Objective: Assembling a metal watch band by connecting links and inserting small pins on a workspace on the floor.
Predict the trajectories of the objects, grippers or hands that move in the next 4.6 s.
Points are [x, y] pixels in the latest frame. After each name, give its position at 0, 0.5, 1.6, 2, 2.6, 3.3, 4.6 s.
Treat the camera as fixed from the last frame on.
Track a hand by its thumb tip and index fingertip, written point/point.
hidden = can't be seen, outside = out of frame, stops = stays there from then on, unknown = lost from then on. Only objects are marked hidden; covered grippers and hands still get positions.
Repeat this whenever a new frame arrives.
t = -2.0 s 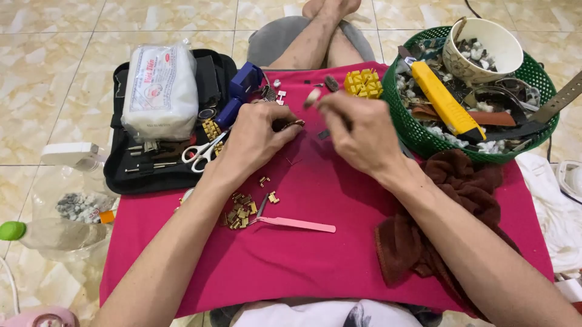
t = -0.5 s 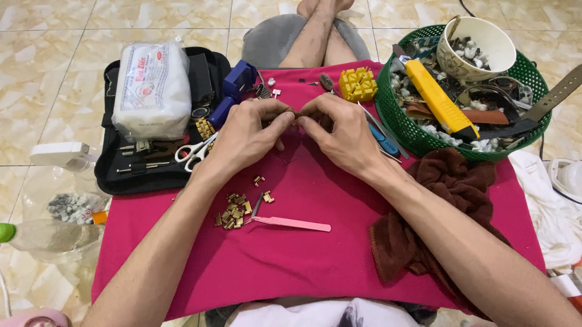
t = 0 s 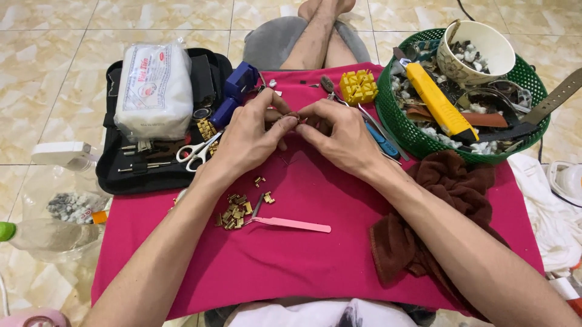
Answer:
rose-gold metal watch band with rectangular case: [298, 118] [291, 117] [266, 122] [268, 122] [271, 121] [291, 116] [285, 114]
left hand: [294, 121]/[295, 117] [293, 130]/[292, 119] [251, 84]/[256, 82] [248, 82]/[255, 79] [241, 81]/[245, 69] [308, 131]/[308, 92] [303, 120]/[297, 113]
right hand: [302, 127]/[294, 117] [308, 114]/[300, 107] [289, 157]/[285, 144] [292, 159]/[290, 133] [297, 134]/[294, 132] [308, 120]/[299, 108] [307, 124]/[307, 96]

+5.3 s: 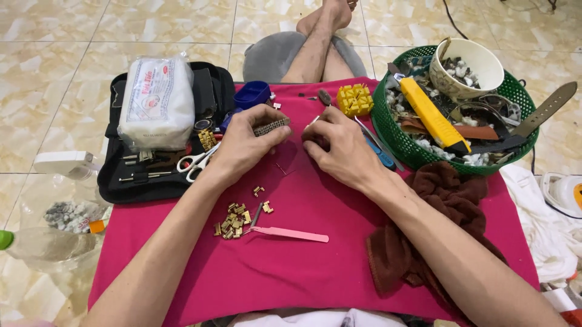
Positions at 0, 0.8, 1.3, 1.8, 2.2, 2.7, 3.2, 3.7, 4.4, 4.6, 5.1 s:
rose-gold metal watch band with rectangular case: [270, 127] [271, 127] [269, 126] [266, 126] [268, 141] [275, 148] [279, 147] [278, 146] [271, 139] [270, 130] [234, 118]
small watchmaker's hammer: [315, 122] [315, 122] [314, 125] [314, 127] [321, 115] [316, 118] [323, 117] [320, 114] [324, 112] stops
left hand: [289, 130]/[290, 120] [291, 130]/[291, 117] [285, 128]/[285, 119] [284, 131]/[283, 122] [280, 142]/[280, 137] [282, 141]/[287, 141] [287, 140]/[291, 140] [287, 139]/[291, 139] [287, 123]/[290, 125] [276, 112]/[281, 115] [248, 100]/[254, 101]
right hand: [309, 143]/[304, 137] [292, 169]/[288, 168] [328, 130]/[314, 126] [328, 135]/[321, 127] [337, 126]/[332, 119] [331, 126]/[332, 121] [332, 116]/[335, 109] [325, 114]/[318, 113] [316, 139]/[306, 134] [322, 134]/[309, 130] [329, 128]/[314, 127]

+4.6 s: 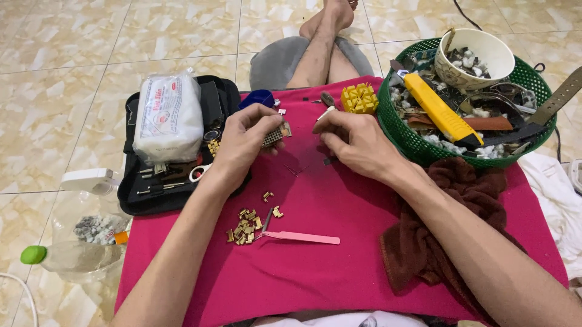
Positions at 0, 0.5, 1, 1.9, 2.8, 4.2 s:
rose-gold metal watch band with rectangular case: [275, 135] [238, 127] [284, 134] [311, 119] [319, 116] [319, 117]
left hand: [279, 117]/[285, 119] [250, 108]/[256, 108] [287, 119]/[290, 113] [251, 106]/[284, 105] [280, 130]/[284, 106] [259, 150]/[279, 103]
right hand: [326, 135]/[313, 133] [333, 129]/[317, 129] [317, 135]/[308, 122] [355, 87]/[358, 96] [363, 82]/[357, 93] [362, 84]/[355, 93]

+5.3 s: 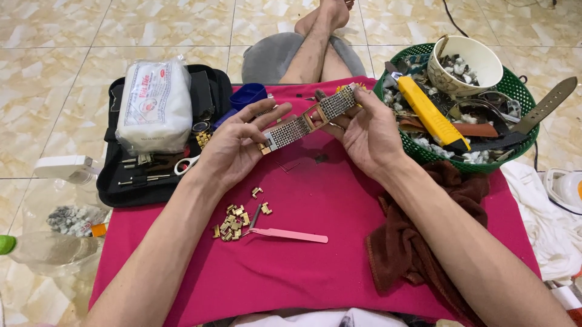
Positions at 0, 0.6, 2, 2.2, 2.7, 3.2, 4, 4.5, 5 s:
rose-gold metal watch band with rectangular case: [314, 117] [314, 117] [314, 119] [314, 119] [314, 119] [314, 119] [313, 120] [310, 119] [299, 129]
left hand: [261, 143]/[274, 101] [253, 146]/[273, 101] [257, 151]/[274, 100] [258, 150]/[274, 100] [259, 147]/[273, 100] [258, 151]/[274, 100] [263, 148]/[274, 98] [285, 136]/[286, 101] [297, 146]/[290, 130]
right hand: [356, 83]/[341, 91] [356, 83]/[344, 93] [356, 85]/[340, 92] [355, 85]/[340, 93] [353, 87]/[344, 94] [355, 87]/[345, 95] [354, 85]/[342, 94] [351, 90]/[343, 94] [312, 126]/[317, 121]

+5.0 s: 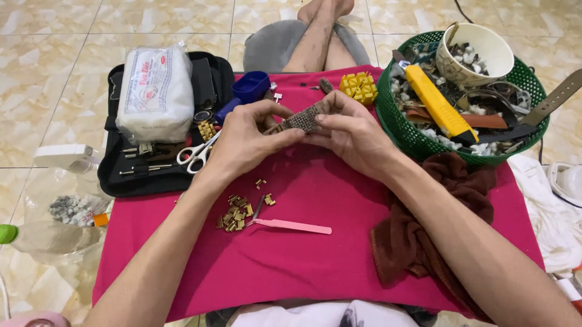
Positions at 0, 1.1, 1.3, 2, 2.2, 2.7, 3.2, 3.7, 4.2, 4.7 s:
rose-gold metal watch band with rectangular case: [303, 119] [291, 151] [294, 151] [291, 150] [287, 153] [288, 153] [287, 152] [302, 156] stops
blue plastic watch case holder: [246, 92] [246, 92] [246, 92] [246, 92] [253, 87] [233, 71] [236, 86] [234, 92] stops
silver watch band with round gold case: [273, 96] [276, 103] [289, 113] [283, 126] [274, 129] [274, 129] [274, 129] [302, 120] stops
left hand: [301, 136]/[293, 120] [274, 126]/[286, 118] [279, 131]/[297, 130] [262, 116]/[275, 112] [237, 112]/[246, 105] [225, 100]/[235, 93] [240, 104]/[242, 102] [298, 128]/[305, 117] stops
right hand: [316, 116]/[321, 111] [321, 156]/[311, 160] [321, 156]/[311, 159] [322, 155]/[312, 159] [323, 157]/[313, 159] [322, 156]/[313, 159] [323, 156]/[310, 159] [316, 140]/[304, 135] [308, 137]/[299, 120] [312, 134]/[306, 121]

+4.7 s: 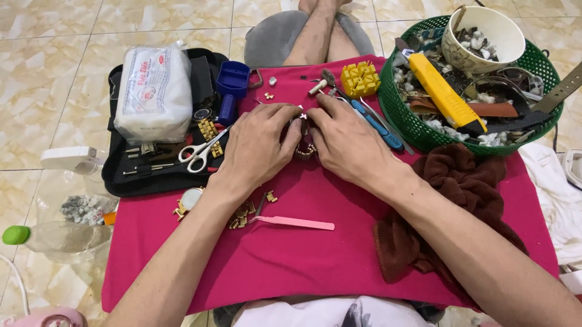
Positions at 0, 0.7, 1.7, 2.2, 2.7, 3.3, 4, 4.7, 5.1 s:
rose-gold metal watch band with rectangular case: [304, 152] [292, 145] [301, 125] [296, 125] [310, 124] [295, 126] [295, 118] [294, 117] [290, 122]
left hand: [297, 119]/[302, 112] [312, 142]/[293, 139] [304, 136]/[307, 114] [307, 127]/[302, 124] [305, 135]/[302, 126] [299, 137]/[302, 127] [299, 126]/[304, 121] [293, 122]/[296, 117] [289, 114]/[291, 115]
right hand: [312, 128]/[307, 115] [328, 128]/[303, 124] [308, 141]/[302, 114] [303, 142]/[299, 109] [325, 123]/[315, 113] [295, 163]/[284, 162] [309, 150]/[297, 149] [296, 164]/[298, 159] [309, 149]/[305, 146]

